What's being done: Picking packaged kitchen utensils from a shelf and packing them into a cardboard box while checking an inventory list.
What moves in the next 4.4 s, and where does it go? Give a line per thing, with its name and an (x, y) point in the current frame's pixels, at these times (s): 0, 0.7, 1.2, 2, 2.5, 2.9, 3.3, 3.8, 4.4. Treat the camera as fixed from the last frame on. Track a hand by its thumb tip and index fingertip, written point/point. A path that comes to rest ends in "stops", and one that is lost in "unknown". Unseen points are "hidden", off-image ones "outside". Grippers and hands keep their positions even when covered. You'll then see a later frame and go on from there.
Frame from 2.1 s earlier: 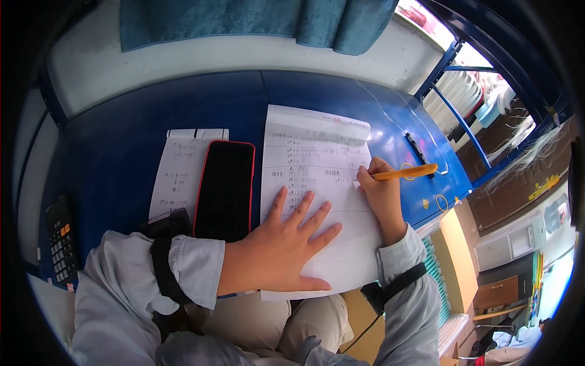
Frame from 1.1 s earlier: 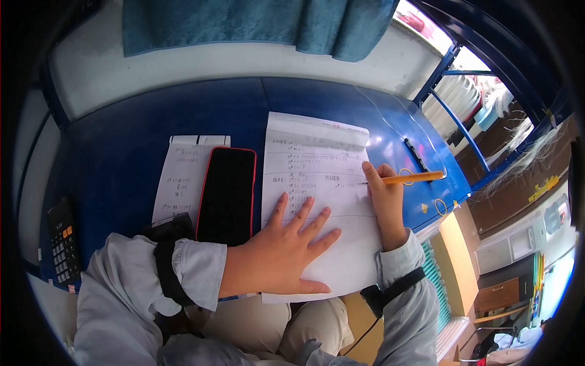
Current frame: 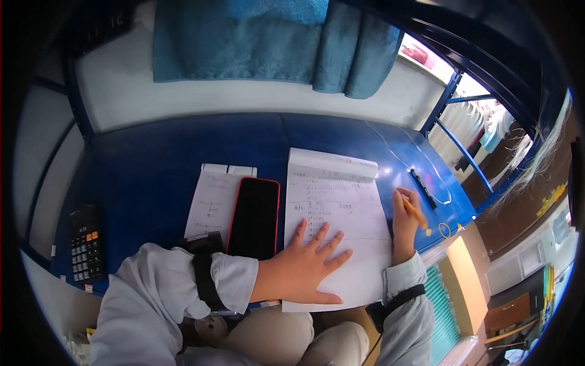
orange pen: (413, 211) (391, 218) stops
left hand: (336, 300)/(347, 250) (330, 295)/(360, 257) unknown
right hand: (396, 192)/(397, 193) (408, 234)/(412, 216) (385, 297)/(392, 283) (389, 304)/(395, 289) (389, 303)/(392, 290) (387, 303)/(390, 291) (387, 304)/(390, 292) (380, 301)/(386, 290) (377, 306)/(383, 297)

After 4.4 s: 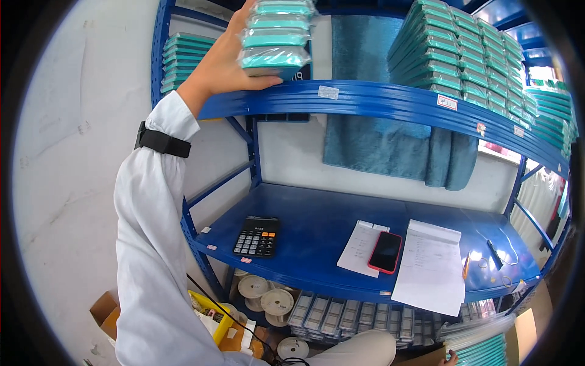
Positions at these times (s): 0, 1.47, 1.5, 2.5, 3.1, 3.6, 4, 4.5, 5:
bundle of teal utensil packages: (277, 38) (448, 339) (454, 342) outside outside outside outside outside outside
left hand: (275, 81)/outside outside outside/(441, 347) outside outside/(446, 358) outside/(449, 356) (443, 362)/(449, 361) (447, 359)/(449, 359) (470, 356)/(469, 350)
right hand: (443, 358)/(450, 350) outside outside outside outside outside outside outside outside

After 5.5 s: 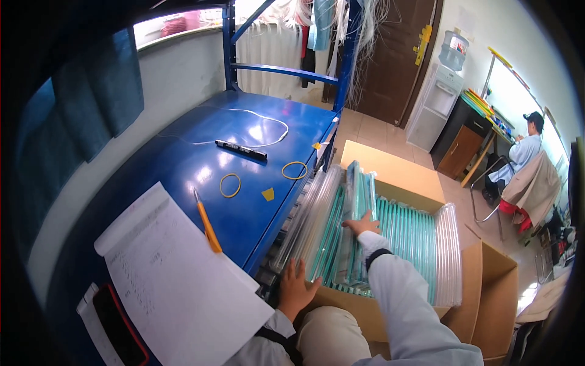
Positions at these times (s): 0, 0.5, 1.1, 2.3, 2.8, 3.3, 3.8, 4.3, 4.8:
bundle of teal utensil packages: (356, 220) (340, 219) (347, 226) (334, 231) stops
left hand: (319, 281)/(301, 260) (335, 287)/(333, 270) (334, 250)/(334, 231) (317, 281)/(305, 259) (327, 300)/(323, 284) unknown
right hand: (343, 225)/(372, 211) (325, 232)/(352, 224) (338, 252)/(359, 244) (337, 254)/(345, 246) (334, 272)/(335, 267) unknown

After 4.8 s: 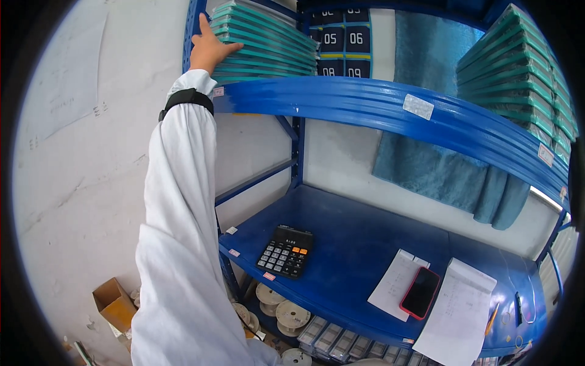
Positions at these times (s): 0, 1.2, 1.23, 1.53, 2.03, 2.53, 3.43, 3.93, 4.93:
bundle of teal utensil packages: (263, 30) (305, 39) (308, 37) (343, 29) (367, 204) (456, 202) hidden hidden hidden
left hand: (237, 44)/(206, 23) (285, 50)/(295, 4) (287, 54)/(297, 5) (328, 67)/outside (331, 325)/(348, 270) outside/(483, 351) unknown

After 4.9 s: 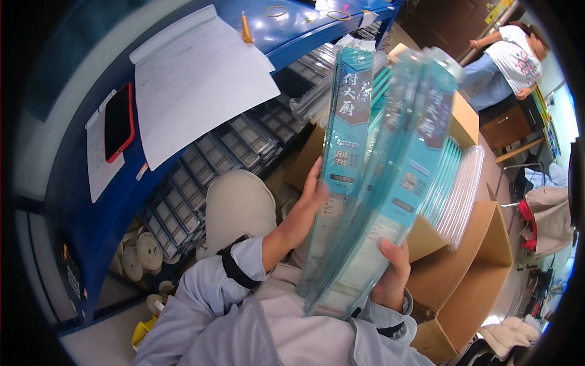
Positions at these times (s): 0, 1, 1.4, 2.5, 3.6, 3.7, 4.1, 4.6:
bundle of teal utensil packages: (377, 183) (397, 181) (438, 161) (401, 126) (392, 122) (391, 121) (391, 121) hidden
left hand: (329, 185)/(323, 160) (384, 190)/(371, 159) (378, 159)/(384, 150) (361, 137)/(366, 129) (375, 173)/(374, 158) (371, 177)/(372, 161) (362, 168)/(367, 156) (241, 227)/(262, 173)
right hand: (384, 243)/(382, 210) (394, 232)/(381, 204) (441, 168)/(434, 165) (380, 126)/(409, 130) (382, 140)/(395, 133) (370, 151)/(383, 141) (363, 164)/(376, 155) (373, 167)/(375, 160)

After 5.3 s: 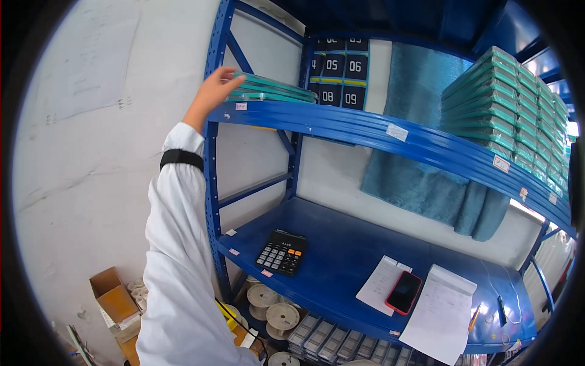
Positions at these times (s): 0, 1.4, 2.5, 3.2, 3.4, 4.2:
bundle of teal utensil packages: (270, 91) (266, 87) (263, 84) (272, 71) (296, 64) (365, 68)
left hand: (241, 78)/(233, 69) (230, 49)/(204, 59) (236, 98)/(215, 104) (272, 89)/(239, 75) (300, 96)/(251, 61) (345, 104)/(357, 22)

